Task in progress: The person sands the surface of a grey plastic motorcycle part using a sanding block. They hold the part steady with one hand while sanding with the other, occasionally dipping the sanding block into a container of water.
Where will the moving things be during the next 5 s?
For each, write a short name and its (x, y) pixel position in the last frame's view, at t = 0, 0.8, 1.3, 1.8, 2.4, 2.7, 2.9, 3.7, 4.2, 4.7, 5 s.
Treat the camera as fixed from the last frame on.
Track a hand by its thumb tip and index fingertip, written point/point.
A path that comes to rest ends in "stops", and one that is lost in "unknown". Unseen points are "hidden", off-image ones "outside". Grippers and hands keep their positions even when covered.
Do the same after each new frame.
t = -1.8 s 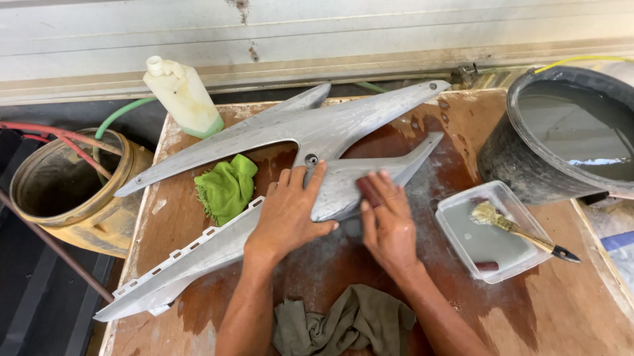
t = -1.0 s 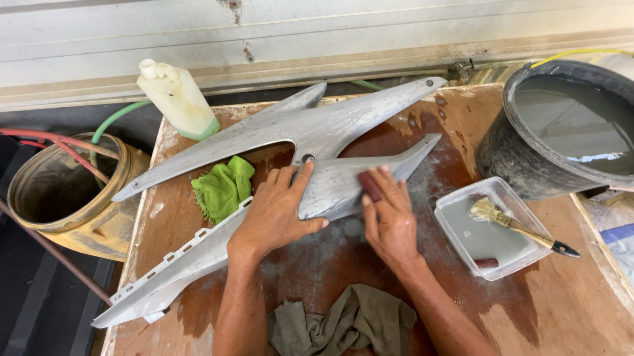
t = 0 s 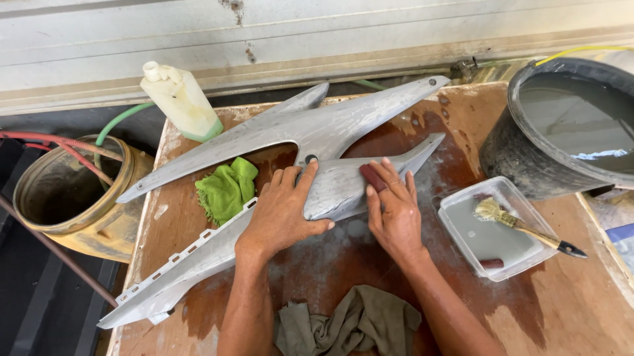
maroon sanding block: (372, 178) (363, 180) (360, 181) (351, 189) (383, 171) (372, 175) (401, 163) (360, 183) (365, 179) (348, 191) (359, 182)
right hand: (367, 188)/(366, 193) (362, 191)/(357, 181) (356, 192)/(353, 181) (348, 201)/(343, 188) (380, 183)/(377, 169) (372, 186)/(367, 176) (397, 173)/(389, 169) (359, 194)/(353, 178) (362, 192)/(358, 173) (345, 203)/(340, 190) (356, 194)/(352, 180)

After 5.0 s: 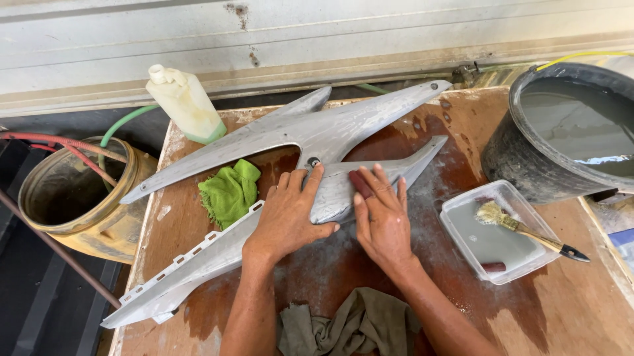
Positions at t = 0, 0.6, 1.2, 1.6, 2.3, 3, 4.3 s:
maroon sanding block: (361, 184) (360, 181) (352, 184) (374, 175) (377, 177) (368, 182) (372, 182)
right hand: (358, 196)/(354, 182) (359, 193)/(353, 183) (354, 194)/(349, 187) (370, 188)/(363, 185) (373, 188)/(370, 196) (367, 194)/(360, 181) (369, 196)/(365, 177)

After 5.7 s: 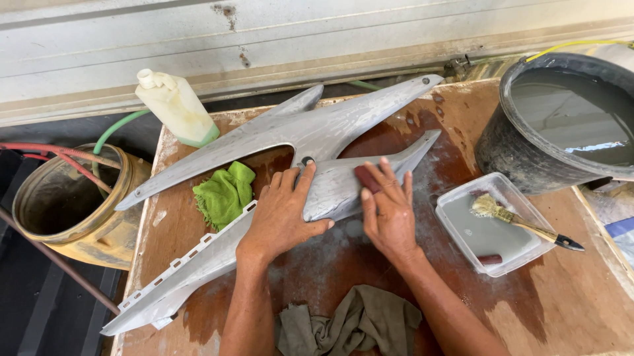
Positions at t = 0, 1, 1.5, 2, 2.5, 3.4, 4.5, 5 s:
maroon sanding block: (367, 179) (385, 168) (390, 169) (359, 187) (346, 193) (352, 184) (364, 175) (394, 165)
right hand: (366, 190)/(360, 178) (381, 180)/(375, 174) (386, 181)/(380, 175) (356, 199)/(351, 184) (344, 205)/(338, 190) (352, 199)/(346, 181) (362, 188)/(359, 192) (392, 175)/(382, 161)

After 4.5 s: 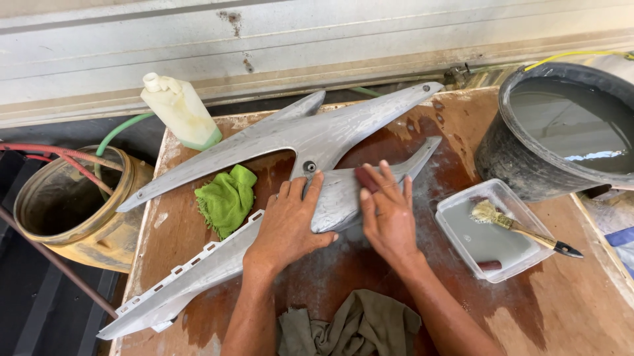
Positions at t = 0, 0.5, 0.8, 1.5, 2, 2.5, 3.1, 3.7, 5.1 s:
long grey plastic fairing with slotted tabs: (325, 208) (312, 190) (308, 183) (312, 193) (310, 196) (302, 196) (302, 196) (302, 196) (287, 204)
maroon sanding block: (367, 179) (396, 170) (396, 170) (394, 169) (390, 170) (386, 172) (420, 192) hidden (355, 189)
left hand: (332, 238)/(318, 175) (325, 218)/(301, 169) (321, 207)/(295, 161) (314, 188)/(293, 173) (309, 191)/(288, 174) (313, 197)/(304, 166) (399, 214)/(399, 205) (465, 244)/(459, 226) (292, 228)/(261, 206)
right hand: (364, 192)/(360, 195) (394, 180)/(384, 165) (393, 179)/(382, 172) (394, 175)/(380, 173) (393, 173)/(378, 186) (389, 178)/(374, 181) (421, 201)/(427, 219) (478, 242)/(481, 236) (354, 198)/(354, 204)

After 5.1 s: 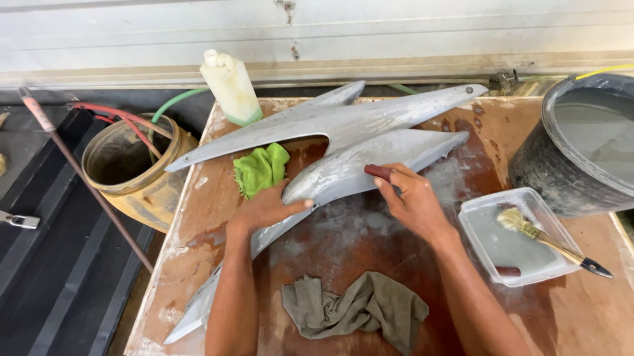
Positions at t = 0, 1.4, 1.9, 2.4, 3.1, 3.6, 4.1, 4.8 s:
long grey plastic fairing with slotted tabs: (312, 185) (334, 198) (334, 199) (333, 199) (334, 198) (334, 198) (331, 194) (331, 190)
maroon sanding block: (377, 172) (365, 183) (397, 161) (393, 162) (392, 165) (399, 162) (403, 162) (419, 160)
left hand: (314, 204)/(288, 184) (333, 218)/(331, 173) (333, 218)/(333, 174) (331, 219)/(332, 175) (333, 218)/(333, 174) (330, 220)/(330, 172) (327, 218)/(327, 169) (331, 221)/(325, 165)
right hand: (375, 180)/(375, 186) (364, 195)/(360, 185) (391, 171)/(390, 179) (391, 170)/(386, 170) (388, 172)/(385, 174) (395, 173)/(390, 175) (397, 174)/(400, 153) (413, 170)/(404, 189)

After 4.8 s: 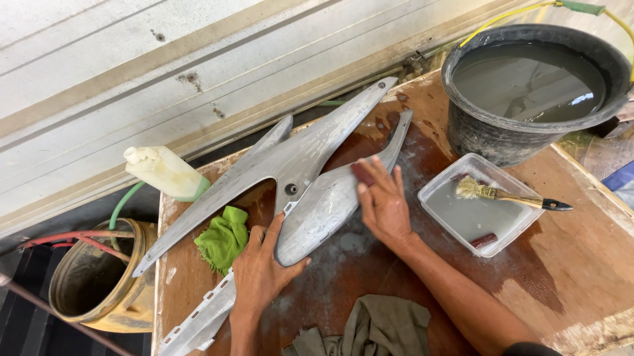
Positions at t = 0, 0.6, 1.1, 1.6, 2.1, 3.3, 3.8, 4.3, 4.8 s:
long grey plastic fairing with slotted tabs: (297, 231) (293, 228) (289, 229) (289, 230) (285, 234) (282, 235) (284, 233) stops
maroon sanding block: (363, 174) (365, 174) (339, 200) (333, 209) (330, 216) (331, 213) (336, 205) (327, 200) (333, 182)
right hand: (361, 185)/(361, 205) (364, 187)/(358, 179) (339, 211)/(331, 195) (334, 218)/(323, 202) (329, 227)/(320, 211) (330, 223)/(322, 208) (335, 216)/(327, 200) (328, 210)/(321, 201) (333, 193)/(332, 195)

